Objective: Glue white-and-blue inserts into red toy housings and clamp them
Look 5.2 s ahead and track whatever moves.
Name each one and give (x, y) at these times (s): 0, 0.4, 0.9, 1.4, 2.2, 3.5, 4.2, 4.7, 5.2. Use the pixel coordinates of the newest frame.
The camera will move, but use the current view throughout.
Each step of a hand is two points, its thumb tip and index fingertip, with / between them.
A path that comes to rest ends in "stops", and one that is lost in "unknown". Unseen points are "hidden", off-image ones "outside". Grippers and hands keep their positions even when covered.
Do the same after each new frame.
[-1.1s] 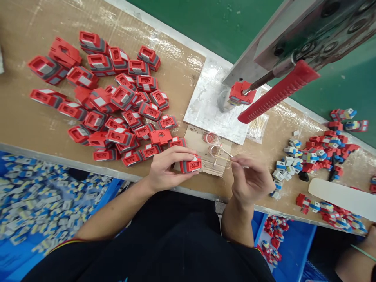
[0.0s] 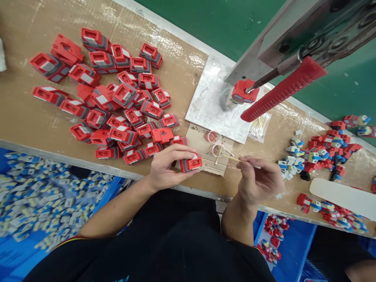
red and grey toy housing: (191, 163) (192, 163) (192, 164) (193, 163) (192, 163) (192, 163) (194, 164) (188, 161) (183, 156)
wooden cotton swab: (232, 157) (228, 153) (212, 165) (213, 167) (209, 168) (204, 166) (212, 162) (216, 162) (221, 152)
left hand: (201, 170)/(197, 158) (201, 168)/(198, 158) (201, 170)/(199, 159) (201, 169)/(198, 159) (201, 169)/(197, 160) (200, 169)/(200, 158) (200, 169)/(200, 159) (193, 160)/(195, 154) (188, 161)/(188, 152)
right hand: (237, 161)/(241, 163) (231, 155)/(230, 158) (219, 167)/(223, 170) (221, 169)/(226, 172) (220, 171)/(222, 176) (212, 168)/(210, 172) (217, 167)/(215, 169) (218, 164)/(219, 167) (217, 158)/(223, 151)

